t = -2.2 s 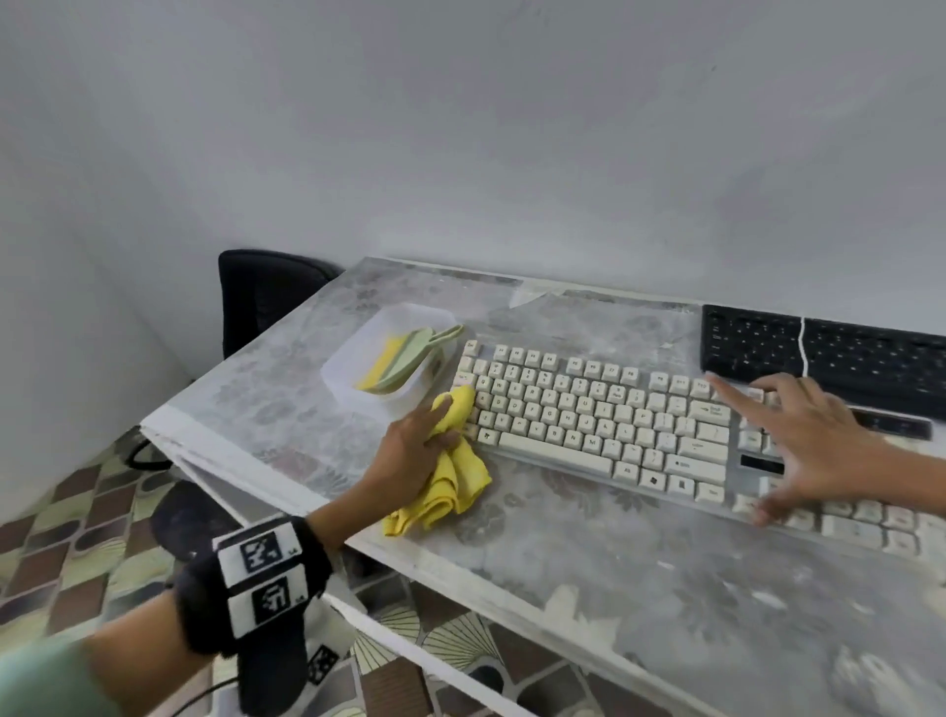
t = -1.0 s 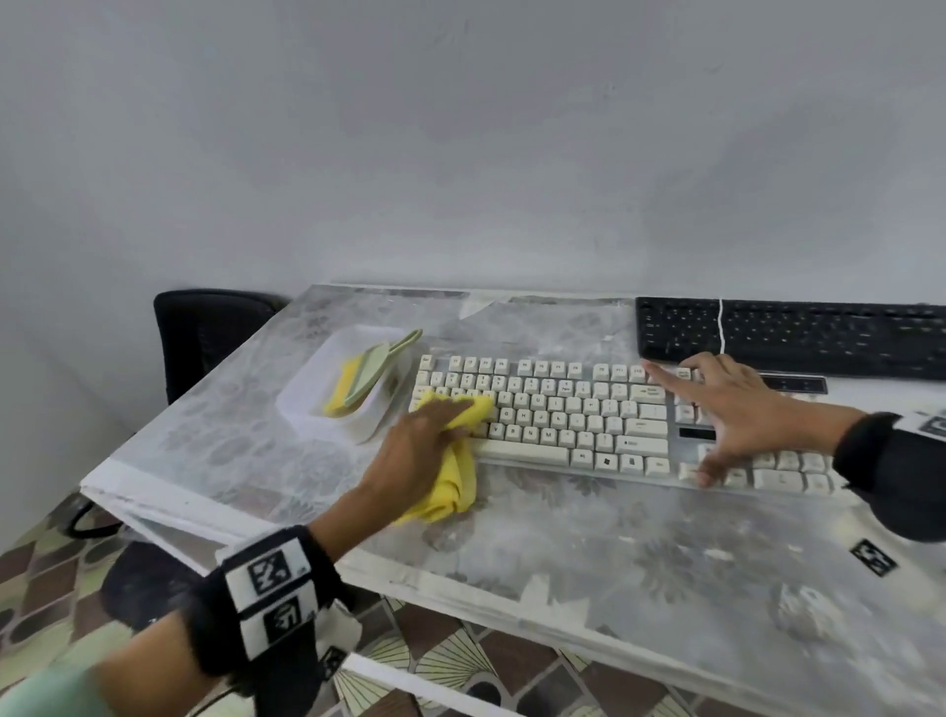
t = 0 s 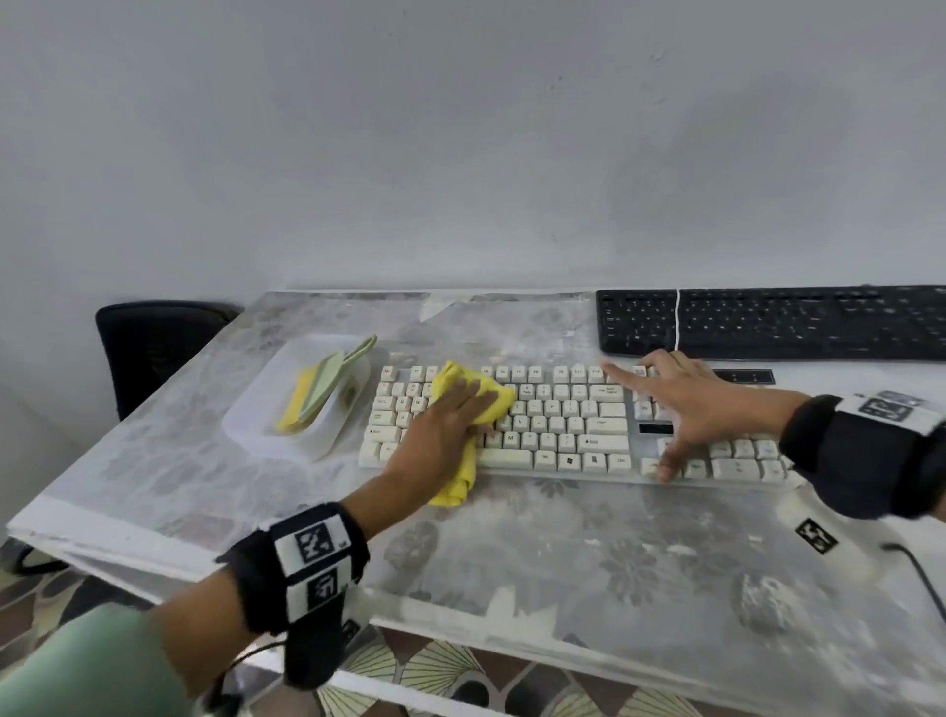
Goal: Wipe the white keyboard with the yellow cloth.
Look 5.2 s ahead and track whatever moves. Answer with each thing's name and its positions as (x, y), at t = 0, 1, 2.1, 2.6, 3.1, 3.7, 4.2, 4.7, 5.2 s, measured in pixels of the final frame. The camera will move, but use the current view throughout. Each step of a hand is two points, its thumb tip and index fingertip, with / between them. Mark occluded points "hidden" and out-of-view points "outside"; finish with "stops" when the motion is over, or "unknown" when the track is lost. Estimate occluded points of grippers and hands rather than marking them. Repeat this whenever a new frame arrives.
yellow cloth: (466, 432) (495, 439) (542, 452) (559, 444) (571, 423) (563, 419) (536, 421) (538, 405) (495, 395)
left hand: (464, 425)/(491, 396) (535, 420)/(523, 386) (582, 427)/(584, 393) (590, 426)/(599, 401) (601, 392)/(604, 370) (579, 375)/(577, 358) (386, 468)/(413, 374) (393, 462)/(423, 370) (397, 459)/(418, 364)
right hand: (640, 491)/(600, 357) (647, 477)/(596, 364) (648, 472)/(600, 368) (655, 474)/(607, 366) (672, 468)/(638, 348) (604, 338)/(604, 282) (486, 400)/(520, 357) (498, 404)/(510, 351) (462, 393)/(443, 384)

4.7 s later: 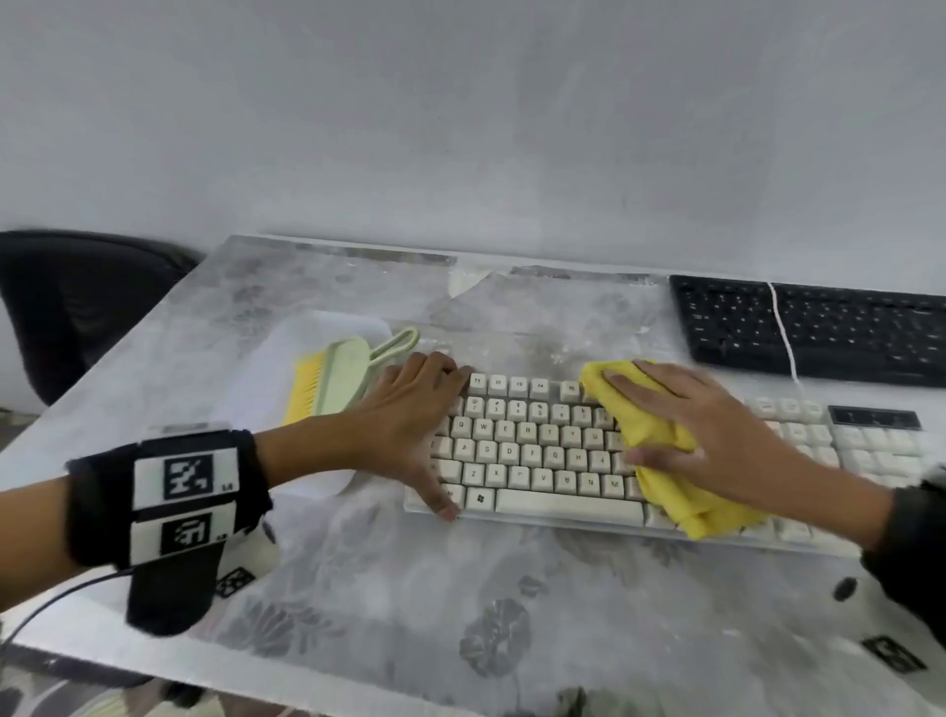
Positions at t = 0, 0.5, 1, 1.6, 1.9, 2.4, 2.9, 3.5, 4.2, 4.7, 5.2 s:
yellow cloth: (665, 451) (592, 425) (594, 415) (636, 433) (678, 413) (604, 453) (648, 488) (573, 504) (619, 391) (497, 378) (532, 379)
left hand: (466, 522)/(476, 375) (471, 517)/(474, 369) (469, 511)/(470, 372) (485, 519)/(490, 383) (483, 527)/(489, 387) (454, 511)/(474, 369) (435, 501)/(465, 370) (449, 419)/(468, 372) (471, 494)/(480, 428) (448, 556)/(455, 475) (420, 485)/(449, 442)
right hand: (615, 449)/(610, 366) (545, 418)/(515, 402) (562, 398)/(527, 413) (578, 424)/(536, 426) (609, 412)/(564, 376) (596, 435)/(544, 421) (600, 481)/(545, 465) (555, 510)/(500, 500) (560, 392)/(511, 354) (454, 363)/(408, 391) (483, 361)/(445, 357)

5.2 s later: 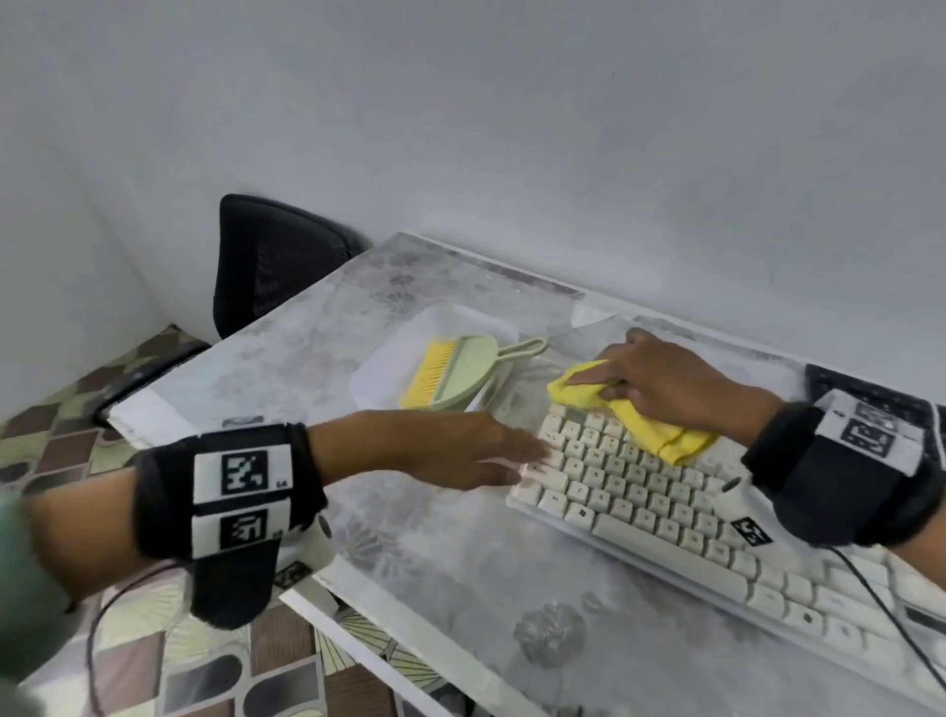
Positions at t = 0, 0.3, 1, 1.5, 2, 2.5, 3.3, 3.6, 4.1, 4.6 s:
yellow cloth: (639, 417) (678, 535) (572, 501) (581, 513) (640, 560) (657, 591) (693, 614) (589, 591) (635, 580) (756, 639)
white keyboard: (783, 550) (783, 550) (783, 550) (783, 550) (783, 550) (783, 550) (783, 550) (816, 543) (825, 543) (817, 545)
left hand: (517, 472)/(549, 447) (534, 403)/(575, 390) (555, 416)/(591, 393) (551, 437)/(592, 398) (549, 458)/(582, 390) (547, 461)/(574, 404) (522, 516)/(612, 420) (533, 506)/(615, 433) (537, 483)/(604, 431) (545, 495)/(618, 418)
right hand: (597, 387)/(561, 374) (626, 499)/(569, 494) (553, 473)/(512, 487) (549, 502)/(523, 521) (596, 547)/(563, 516) (583, 548)/(550, 509) (657, 525)/(661, 473) (567, 514)/(564, 465) (625, 496)/(625, 454) (742, 541)/(747, 489)

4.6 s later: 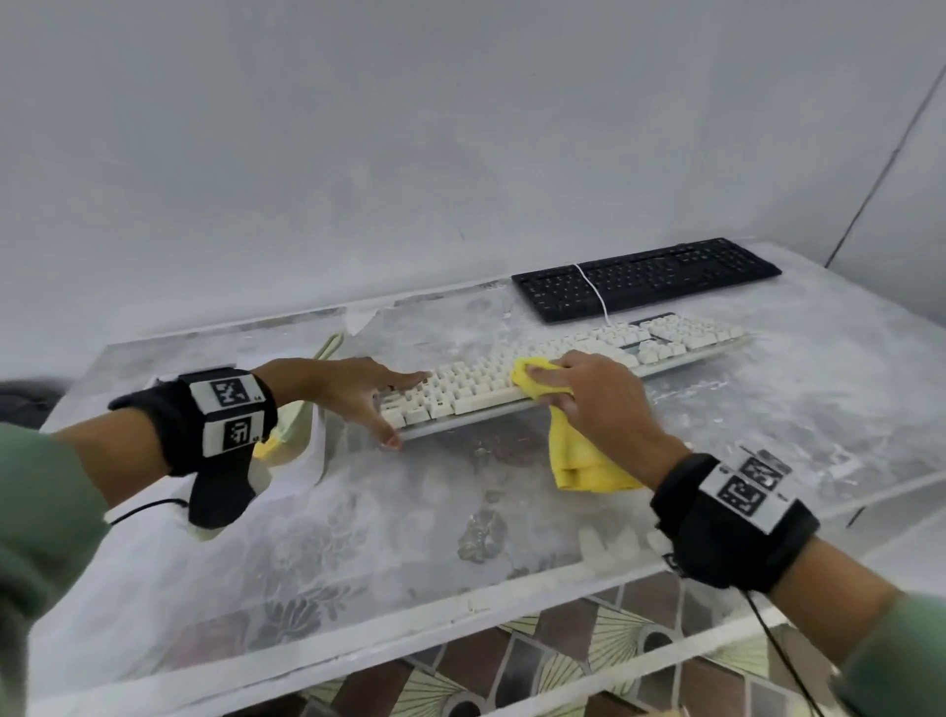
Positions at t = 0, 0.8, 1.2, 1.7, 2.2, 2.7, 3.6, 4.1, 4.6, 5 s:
yellow cloth: (576, 433) (598, 443) (639, 422) (662, 430) (663, 414) (715, 445) (671, 446) (775, 384) (750, 378) (772, 371)
white keyboard: (573, 370) (565, 374) (568, 371) (564, 373) (561, 371) (568, 391) (567, 387) (578, 363) stops
left hand: (416, 445)/(429, 373) (412, 445)/(429, 370) (414, 447)/(427, 373) (415, 446)/(430, 373) (417, 445)/(432, 368) (427, 478)/(429, 358) (614, 426)/(580, 337) (631, 389)/(588, 334) stops
right hand: (538, 387)/(522, 357) (583, 420)/(555, 392) (609, 372)/(593, 348) (635, 382)/(612, 362) (643, 363)/(631, 348) (687, 399)/(676, 379) (646, 423)/(626, 408) (745, 343)/(724, 328) (718, 337)/(696, 319) (733, 331)/(719, 309)

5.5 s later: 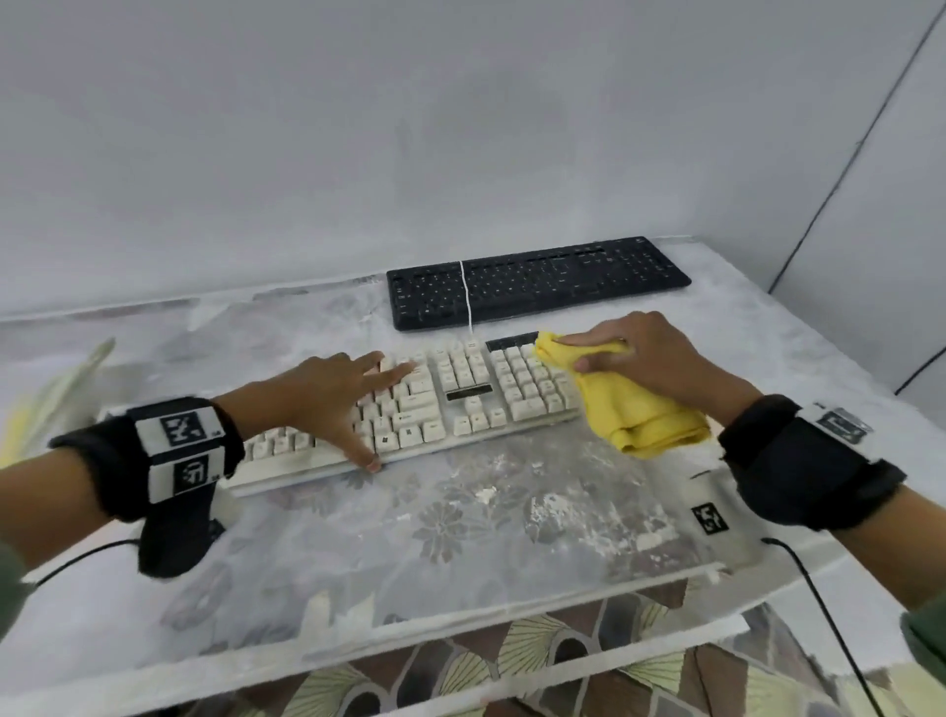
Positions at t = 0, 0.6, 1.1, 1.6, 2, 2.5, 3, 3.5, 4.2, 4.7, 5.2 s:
yellow cloth: (627, 399) (544, 406) (552, 400) (562, 403) (555, 390) (557, 405) (570, 388) (628, 393) (633, 336) (652, 359) (692, 390)
left hand: (393, 462)/(412, 353) (375, 472)/(407, 355) (374, 468)/(406, 352) (376, 469)/(407, 353) (377, 468)/(408, 350) (380, 465)/(406, 351) (379, 468)/(404, 357) (431, 460)/(436, 346) (439, 458)/(434, 347) (444, 458)/(437, 344) (460, 453)/(439, 344)
right hand: (566, 363)/(552, 331) (482, 396)/(463, 396) (488, 370)/(459, 385) (504, 369)/(477, 383) (483, 370)/(466, 370) (483, 387)/(456, 379) (501, 368)/(472, 361) (556, 392)/(520, 391) (582, 317)/(550, 323) (597, 343)/(567, 344) (631, 378)/(602, 378)

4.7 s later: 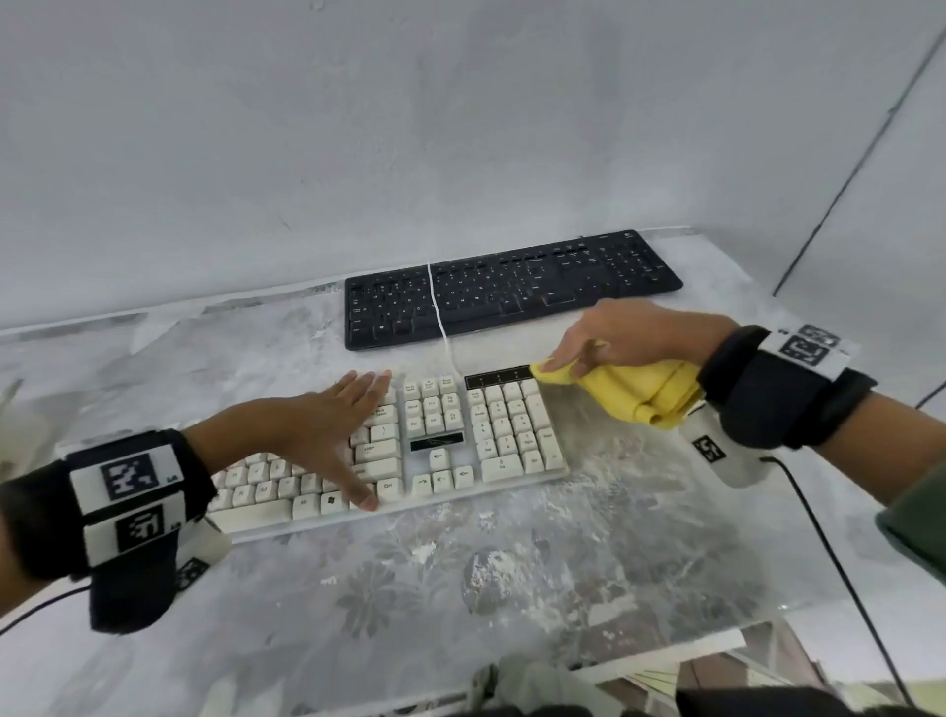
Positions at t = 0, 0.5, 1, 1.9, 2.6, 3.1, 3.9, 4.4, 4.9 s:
yellow cloth: (628, 389) (670, 430) (639, 390) (681, 524) (591, 383) (575, 395) (582, 372) (536, 391) (529, 400)
left hand: (379, 512)/(386, 371) (391, 513)/(389, 371) (404, 511)/(394, 373) (399, 515)/(392, 372) (382, 504)/(381, 370) (397, 514)/(388, 375) (392, 515)/(386, 375) (392, 517)/(384, 375) (376, 502)/(381, 371)
right hand: (567, 368)/(533, 369) (601, 414)/(568, 413) (576, 360)/(555, 342) (605, 469)/(582, 478) (535, 363)/(503, 375) (519, 380)/(486, 383) (522, 355)/(493, 353) (488, 355)/(459, 362) (474, 364)/(446, 368)

